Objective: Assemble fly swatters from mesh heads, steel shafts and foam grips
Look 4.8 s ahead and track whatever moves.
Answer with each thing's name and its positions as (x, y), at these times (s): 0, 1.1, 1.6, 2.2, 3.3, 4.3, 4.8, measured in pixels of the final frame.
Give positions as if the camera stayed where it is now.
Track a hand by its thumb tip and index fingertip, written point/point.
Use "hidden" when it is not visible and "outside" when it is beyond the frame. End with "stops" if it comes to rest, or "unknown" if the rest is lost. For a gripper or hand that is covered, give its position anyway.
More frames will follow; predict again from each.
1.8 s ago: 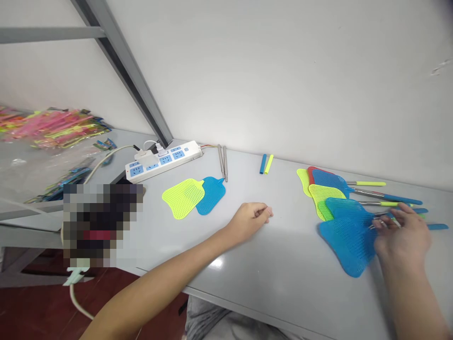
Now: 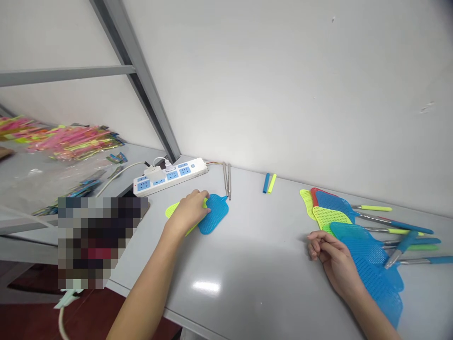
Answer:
yellow mesh swatter head: (185, 214) (187, 219) (188, 219) (201, 229) (220, 235) (225, 241) (225, 240)
blue mesh swatter head: (213, 213) (213, 213) (213, 213) (224, 220) (230, 216) (236, 221) (238, 223)
left hand: (209, 207)/(210, 199) (205, 204)/(204, 203) (207, 202)/(206, 204) (214, 205)/(210, 209) (223, 207)/(217, 214) (231, 210)/(226, 218) (236, 209)/(228, 216)
right hand: (315, 242)/(311, 237) (314, 239)/(310, 237) (314, 241)/(309, 239) (313, 244)/(305, 240) (310, 245)/(300, 243) stops

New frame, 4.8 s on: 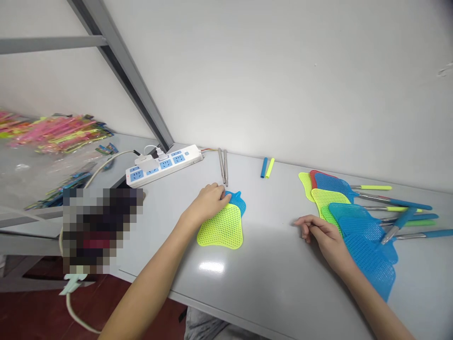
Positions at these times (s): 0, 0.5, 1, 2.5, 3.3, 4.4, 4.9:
yellow mesh swatter head: (222, 226) (223, 228) (223, 228) (228, 225) (230, 227) (234, 232) (251, 252)
blue mesh swatter head: (233, 207) (233, 207) (233, 207) (246, 220) (249, 225) (251, 227) (233, 217)
steel shaft: (226, 167) (226, 167) (226, 167) (226, 167) (226, 167) (266, 173) (304, 201)
left hand: (232, 195)/(224, 202) (235, 196)/(227, 203) (236, 196)/(226, 203) (246, 219)/(242, 202) (249, 216)/(245, 203) (250, 202)/(255, 205) (268, 217)/(270, 225)
right hand: (307, 226)/(297, 226) (307, 227)/(296, 226) (308, 227)/(296, 227) (302, 222)/(291, 220) (229, 173)/(230, 172) (266, 168)/(267, 174) (306, 199)/(301, 197)

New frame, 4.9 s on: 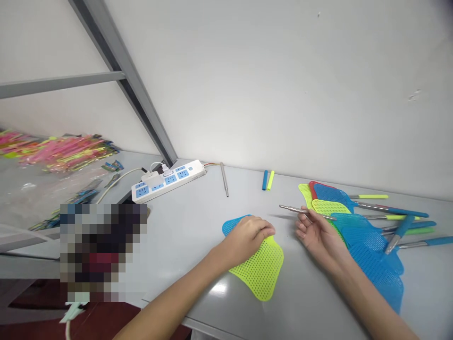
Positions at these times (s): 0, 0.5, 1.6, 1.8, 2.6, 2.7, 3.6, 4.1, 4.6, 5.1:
yellow mesh swatter head: (260, 266) (262, 282) (259, 244) (262, 246) stops
blue mesh swatter head: (239, 230) (223, 213) stops
steel shaft: (306, 212) (307, 216) (316, 233) (315, 233) (317, 232) (317, 231) (309, 234) (311, 231) (327, 222) (322, 230)
yellow foam grip: (270, 179) (270, 179) (270, 179) (270, 179) (283, 176) (287, 181) (252, 203) stops
left hand: (274, 230)/(276, 238) (281, 252)/(271, 261) (259, 213)/(258, 220) (272, 205)/(270, 208) (284, 180)/(280, 187) (289, 182)/(282, 192) (261, 202)/(264, 209) (262, 203)/(264, 210) (262, 203)/(264, 211) (260, 199)/(265, 204)
right hand: (309, 210)/(303, 208) (306, 214)/(300, 211) (306, 215)/(310, 231) (307, 214)/(308, 230) (307, 213)/(309, 229) (307, 214)/(309, 229) (304, 217)/(294, 206) (306, 218)/(301, 211) (314, 218)/(308, 215) (313, 223)/(294, 214)

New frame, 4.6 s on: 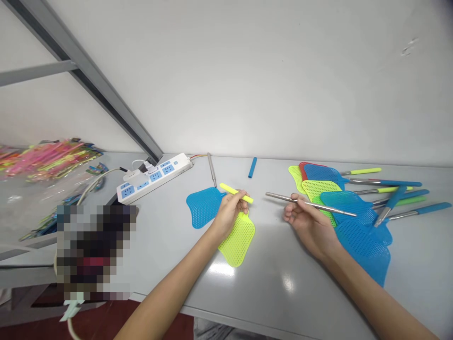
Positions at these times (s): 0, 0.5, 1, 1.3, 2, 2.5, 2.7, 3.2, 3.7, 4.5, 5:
steel shaft: (310, 204) (305, 213) (307, 215) (306, 214) (304, 219) (312, 214) (312, 214) (316, 212) (322, 215) (322, 217) (324, 218)
yellow foam grip: (236, 193) (236, 191) (243, 195) (245, 196) (258, 210) (264, 204) (264, 203) (273, 212) (287, 230) (288, 234) (288, 234)
left hand: (246, 192)/(250, 199) (243, 188)/(250, 192) (246, 190)/(258, 193) (248, 191)/(261, 196) (270, 209)/(285, 209) (259, 200)/(272, 205) (256, 199)/(267, 202) (267, 208)/(272, 219) (283, 232)/(285, 240) (283, 234)/(281, 249) (281, 233)/(281, 249)
right hand: (299, 201)/(294, 198) (299, 206)/(279, 199) (299, 210)/(281, 203) (300, 209)/(282, 205) (295, 211)/(277, 209) (304, 203)/(287, 206) (305, 199)/(287, 205) (310, 197)/(295, 204) (314, 197)/(304, 204) (312, 200)/(317, 222) (315, 200)/(316, 226)

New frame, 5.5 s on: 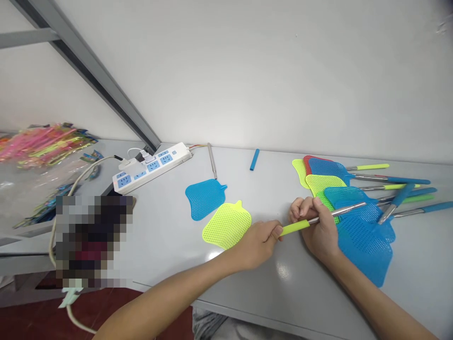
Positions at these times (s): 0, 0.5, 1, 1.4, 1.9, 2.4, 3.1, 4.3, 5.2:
steel shaft: (329, 215) (326, 215) (323, 216) (322, 214) (319, 212) (318, 211) (317, 211) (314, 210) (314, 211)
left hand: (282, 227)/(281, 243) (281, 224)/(280, 243) (282, 220)/(279, 241) (281, 220)/(279, 241) (281, 220)/(279, 241) (282, 222)/(280, 242) (283, 224)/(280, 244) (286, 233)/(275, 248) (287, 234)/(276, 248)
right hand: (315, 198)/(308, 218) (312, 198)/(303, 217) (308, 199)/(299, 219) (306, 198)/(297, 216) (303, 198)/(295, 213) (303, 198)/(295, 212) (301, 198)/(295, 212) stops

